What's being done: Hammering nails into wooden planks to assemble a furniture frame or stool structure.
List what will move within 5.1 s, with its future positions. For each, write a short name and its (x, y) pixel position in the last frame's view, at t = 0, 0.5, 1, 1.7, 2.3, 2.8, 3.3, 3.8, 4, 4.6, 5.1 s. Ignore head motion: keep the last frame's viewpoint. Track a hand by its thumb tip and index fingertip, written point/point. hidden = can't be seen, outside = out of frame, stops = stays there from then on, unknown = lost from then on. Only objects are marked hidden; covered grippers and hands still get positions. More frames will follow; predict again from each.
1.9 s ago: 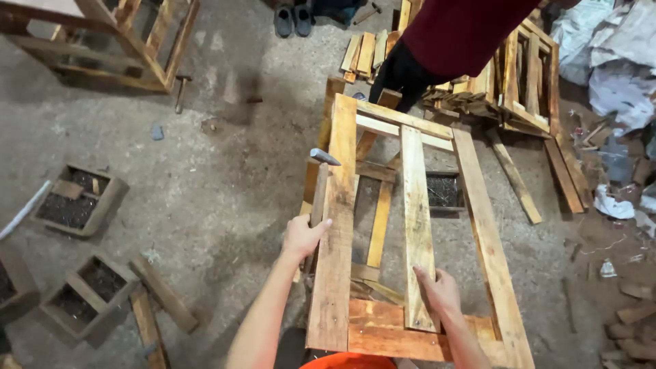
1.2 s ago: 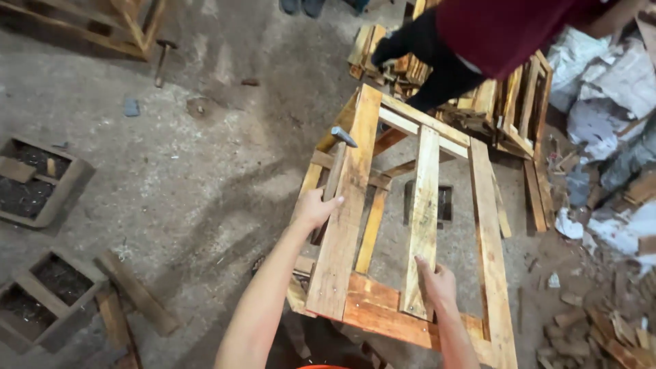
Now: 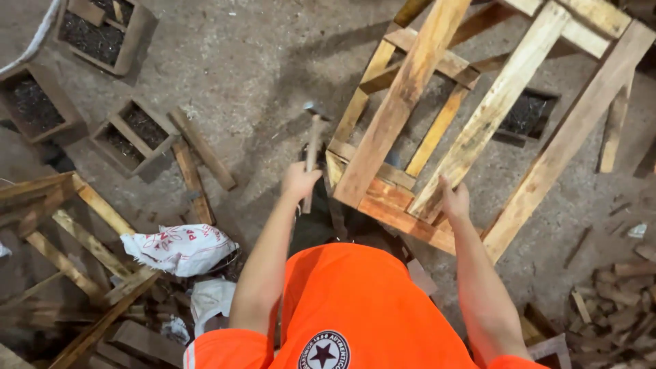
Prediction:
slatted wooden frame: (477, 118) (472, 112) (472, 104) (469, 123) (413, 194) stops
wooden-handled hammer: (312, 152) (294, 181) (295, 182) (311, 173) (428, 177) (386, 315) (360, 329) (365, 228) (372, 208) (373, 214) (363, 251)
left hand: (319, 172)/(313, 170) (304, 198)/(299, 194) (307, 200)/(302, 196) (326, 190)/(323, 188) (422, 225)/(415, 208) (240, 230)/(242, 236) (253, 247)/(248, 246) (334, 218)/(330, 192) (344, 200)/(337, 188) (343, 195)/(337, 187) (342, 195)/(339, 189)
right hand: (443, 176)/(445, 179) (439, 168)/(439, 173) (438, 172)/(438, 170) (446, 208)/(456, 205) (409, 229)/(411, 217) (371, 314)/(369, 319) (343, 315)/(340, 326) (352, 230)/(356, 230) (354, 207)/(359, 212) (360, 199)/(366, 199) (363, 247)/(362, 248)

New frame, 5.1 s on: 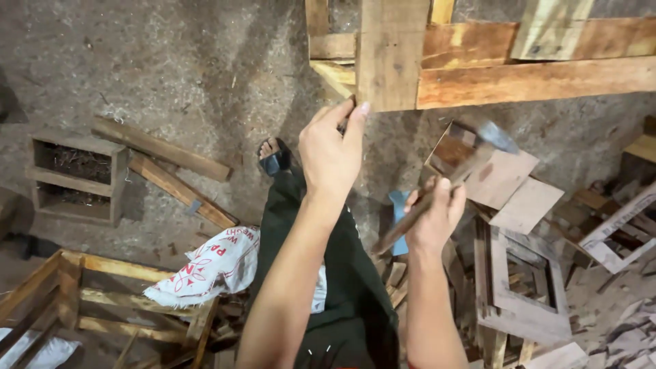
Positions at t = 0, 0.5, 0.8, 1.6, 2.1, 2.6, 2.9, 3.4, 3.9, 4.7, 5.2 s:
wooden-handled hammer: (446, 187) (409, 181) (435, 198) (397, 223) (411, 239) (479, 233) (465, 192) (441, 170) (424, 166) (426, 191) (410, 184)
handful of nails: hidden hidden hidden (346, 244) (351, 252) (351, 152) (366, 100) hidden hidden hidden hidden
left hand: (365, 107)/(351, 100) (362, 100)/(352, 92) (358, 123)/(349, 113) (362, 243)/(360, 245) (367, 263)/(372, 257) (383, 138)/(383, 124) (390, 97)/(389, 89) (391, 102)/(397, 93) (390, 101)/(397, 91) (360, 82)/(350, 84) (358, 91)/(349, 91)
right hand: (444, 180)/(441, 182) (404, 158)/(405, 159) (404, 195)/(408, 203) (376, 227)/(376, 228) (394, 234)/(394, 239) (438, 250)/(441, 232) (434, 222)/(436, 218) (416, 211)/(422, 216) (418, 208)/(423, 197) (409, 195)/(405, 211) (397, 187)/(397, 203)

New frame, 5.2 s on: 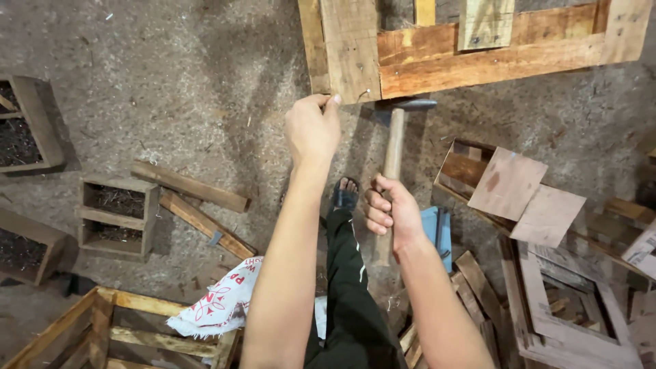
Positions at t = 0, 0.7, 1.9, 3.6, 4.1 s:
wooden-handled hammer: (392, 172) (392, 173) (535, 251) hidden (438, 168)
left hand: (336, 96)/(330, 99) (337, 101)/(330, 101) (334, 107)/(325, 106) (357, 211)/(362, 213) (374, 184)/(375, 182)
right hand: (381, 177)/(382, 191) (386, 174)/(390, 187) (404, 203)/(408, 208) unknown

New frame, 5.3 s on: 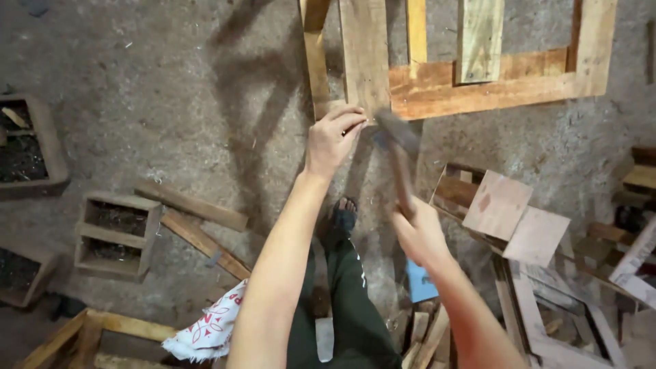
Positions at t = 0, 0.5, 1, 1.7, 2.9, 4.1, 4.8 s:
wooden-handled hammer: (400, 172) (416, 176) (598, 312) (420, 179) (440, 228) (533, 190) (420, 177)
handful of nails: (345, 131) (299, 207) (263, 268) (289, 241) (358, 111) (363, 129) (246, 296)
left hand: (361, 127)/(361, 120) (281, 191)/(291, 201) (262, 255)/(268, 256) (282, 225)/(287, 224) (372, 115)/(371, 110) (376, 126)/(376, 117) (229, 269)/(245, 277)
right hand: (393, 210)/(396, 218) (392, 218)/(398, 223) (418, 221)/(415, 219) (398, 209)/(402, 216) (420, 246)/(425, 253) (440, 208)/(439, 213) (399, 198)/(403, 205)

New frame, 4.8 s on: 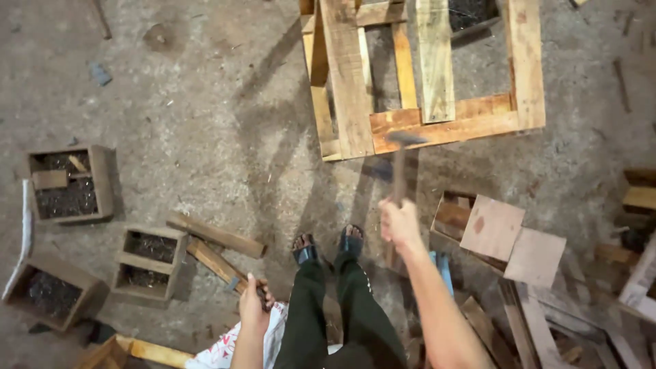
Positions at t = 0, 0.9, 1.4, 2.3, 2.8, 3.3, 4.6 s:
wooden-handled hammer: (398, 190) (416, 297) (531, 299) (600, 220) (579, 188) (577, 154) (538, 114)
handful of nails: (262, 297) hidden hidden hidden (536, 117) (535, 122) hidden
left hand: (249, 273)/(262, 280) (408, 301)/(408, 318) (499, 301)/(497, 321) (557, 177)/(553, 174) (549, 117)/(548, 113) (546, 123)/(547, 116) (508, 125)/(511, 112)
right hand: (383, 206)/(386, 212) (401, 326)/(402, 312) (503, 321)/(504, 329) (582, 225)/(572, 235) (569, 202)/(569, 213) (573, 175)/(574, 181) (524, 129)/(520, 121)

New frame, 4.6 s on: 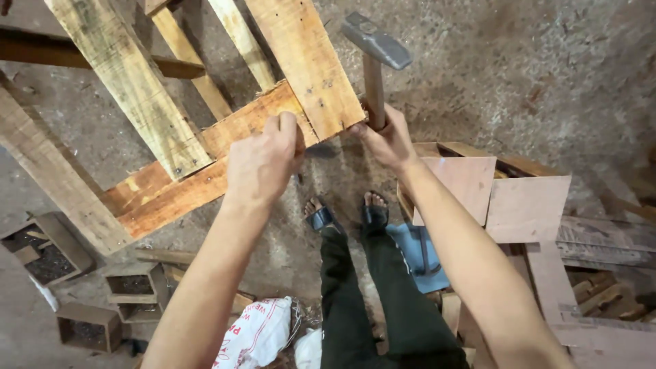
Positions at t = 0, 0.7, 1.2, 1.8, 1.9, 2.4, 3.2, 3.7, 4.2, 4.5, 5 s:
slatted wooden frame: (164, 103) (164, 103) (164, 103) (164, 103) (164, 103) (178, 47) (149, 37) (136, 35) (157, 36) (156, 43) (157, 35)
wooden-handled hammer: (374, 90) (394, 107) (399, 202) (397, 208) (387, 204) (335, 176) (332, 176) (361, 192) (395, 137) (385, 149) (383, 171)
handful of nails: hidden hidden (338, 260) (291, 202) (279, 187) hidden hidden hidden hidden hidden hidden
left hand: (299, 146)/(286, 132) (280, 154)/(272, 132) (309, 233)/(324, 244) (263, 191)/(277, 214) (300, 168)/(284, 165) (332, 139)/(321, 99) (329, 131)/(322, 93) (328, 131)/(322, 92) (330, 129)/(324, 91) (329, 129)/(323, 91) (329, 134)/(327, 95)
right hand: (351, 128)/(355, 107) (359, 133)/(368, 116) (380, 224)/(382, 226) (394, 227)/(401, 227) (393, 222)/(401, 220) (352, 203)/(360, 192) (345, 201)/(356, 188) (379, 192)/(387, 185) (416, 131)/(423, 131) (412, 129)/(416, 129) (402, 163)/(405, 159)

